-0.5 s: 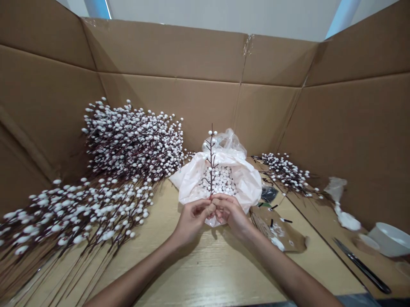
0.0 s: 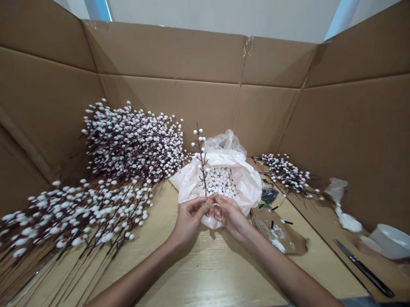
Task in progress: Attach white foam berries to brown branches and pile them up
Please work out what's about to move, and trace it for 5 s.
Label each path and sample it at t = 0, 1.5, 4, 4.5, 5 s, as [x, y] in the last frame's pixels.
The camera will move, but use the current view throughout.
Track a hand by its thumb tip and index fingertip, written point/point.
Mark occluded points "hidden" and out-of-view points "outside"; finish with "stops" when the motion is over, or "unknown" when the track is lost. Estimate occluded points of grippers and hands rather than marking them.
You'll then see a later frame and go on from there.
left hand: [216, 203]/[216, 203] [214, 202]/[216, 201] [212, 206]/[212, 206] [212, 209]/[212, 211] [214, 212]/[212, 213]

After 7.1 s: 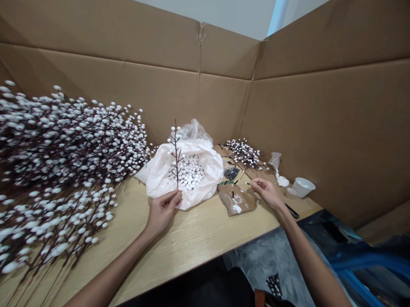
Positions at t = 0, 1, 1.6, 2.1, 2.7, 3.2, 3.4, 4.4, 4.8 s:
small black glue applicator: [245, 191] [244, 205] [242, 208] [242, 209] [244, 199] [236, 171] [218, 164] [184, 170] [183, 171]
right hand: [250, 183]/[250, 186] [248, 205]/[244, 206] [248, 210]/[243, 211] [249, 210]/[243, 212] [247, 199]/[245, 202] [237, 172]/[235, 174] [220, 166]/[218, 168] [185, 171]/[181, 173] [186, 171]/[181, 172]

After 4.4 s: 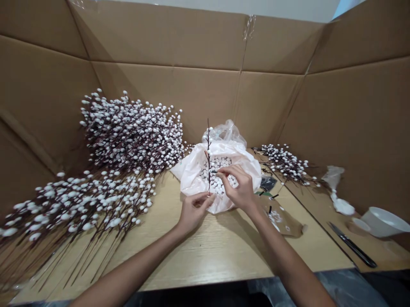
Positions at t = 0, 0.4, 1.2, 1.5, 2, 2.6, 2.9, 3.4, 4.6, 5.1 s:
brown branch with white berries: [209, 159] [209, 159] [220, 159] [221, 159] [221, 159] [221, 160] [221, 159] [228, 162] [231, 164] [231, 164]
small black glue applicator: [217, 172] [216, 173] [238, 156] [235, 156] [234, 157] [239, 155] [257, 149] stops
right hand: [220, 174]/[217, 176] [221, 175]/[217, 175] [242, 158]/[241, 158] [240, 160]/[238, 159] [238, 160]/[236, 160] [244, 158]/[242, 158] [261, 154]/[259, 154] [262, 158]/[262, 155] [257, 160]/[257, 155] [259, 159]/[259, 155]

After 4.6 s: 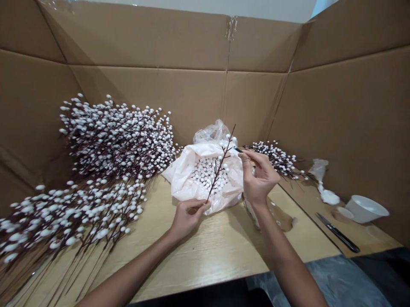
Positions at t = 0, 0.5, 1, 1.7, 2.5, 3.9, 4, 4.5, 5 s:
brown branch with white berries: [221, 164] [221, 164] [221, 164] [224, 167] [225, 168] [222, 167] [222, 166] [212, 163] [208, 159]
small black glue applicator: [238, 150] [240, 149] [238, 150] [260, 122] [248, 126] [277, 202] stops
left hand: [209, 205]/[210, 203] [209, 204]/[210, 203] [209, 205]/[210, 203] [209, 204]/[211, 204] [209, 204]/[212, 205] [209, 206]/[211, 203] [209, 206]/[211, 203] [213, 207]/[213, 211] [212, 208]/[210, 220]
right hand: [243, 159]/[242, 154] [244, 157]/[244, 154] [243, 156]/[242, 154] [265, 129]/[265, 128] [255, 128]/[253, 128] [281, 201]/[280, 204] [280, 202]/[279, 204] [268, 193]/[264, 190] [202, 187]/[203, 193]

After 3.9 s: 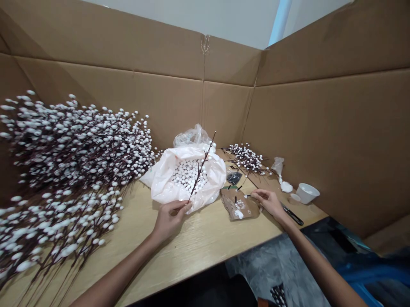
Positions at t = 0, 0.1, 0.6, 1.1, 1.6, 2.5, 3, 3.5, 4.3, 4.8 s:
brown branch with white berries: [201, 168] [201, 167] [191, 165] [187, 161] [183, 157] [183, 86] [197, 77] [196, 73] [192, 72] [155, 75]
white foam berry: hidden hidden hidden hidden hidden hidden hidden hidden [180, 144] [170, 129]
left hand: [190, 205]/[192, 202] [190, 205]/[191, 202] [193, 205]/[193, 209] [192, 205]/[191, 216] [188, 201]/[189, 199] [188, 173]/[193, 169] [180, 171]/[188, 168] unknown
right hand: [251, 193]/[251, 196] [250, 194]/[250, 197] [239, 187]/[237, 185] [182, 187]/[183, 193] [178, 180]/[180, 188] [185, 121]/[184, 130] [199, 119]/[198, 126] [199, 118]/[201, 128] [200, 121]/[202, 129] [185, 133]/[185, 140]

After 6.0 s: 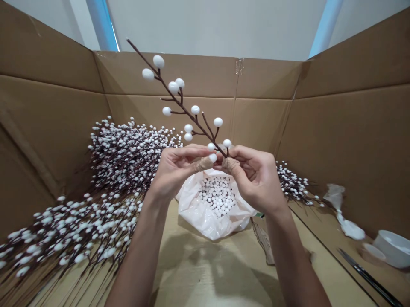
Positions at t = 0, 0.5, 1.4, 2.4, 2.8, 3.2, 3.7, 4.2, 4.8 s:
brown branch with white berries: [193, 119] [195, 115] [198, 109] [242, 106] [237, 106] [262, 118] [253, 121] [245, 138] [234, 145]
white foam berry: [213, 158] [215, 158] [218, 155] [226, 151] [237, 149] [261, 159] [258, 160] [255, 166] [248, 168]
left hand: [214, 162]/[213, 155] [217, 162]/[216, 155] [217, 161]/[219, 152] [230, 181]/[229, 183] [236, 183]/[234, 186] [251, 189]/[253, 196] [252, 189]/[254, 192] [213, 189]/[217, 190] [221, 191]/[220, 186]
right hand: [222, 162]/[220, 168] [223, 160]/[221, 167] [222, 155]/[221, 161] [224, 151]/[225, 153] [233, 165]/[231, 142] [256, 130]/[252, 130] [247, 137]/[245, 137] [238, 141]/[236, 143] [228, 147]/[227, 149]

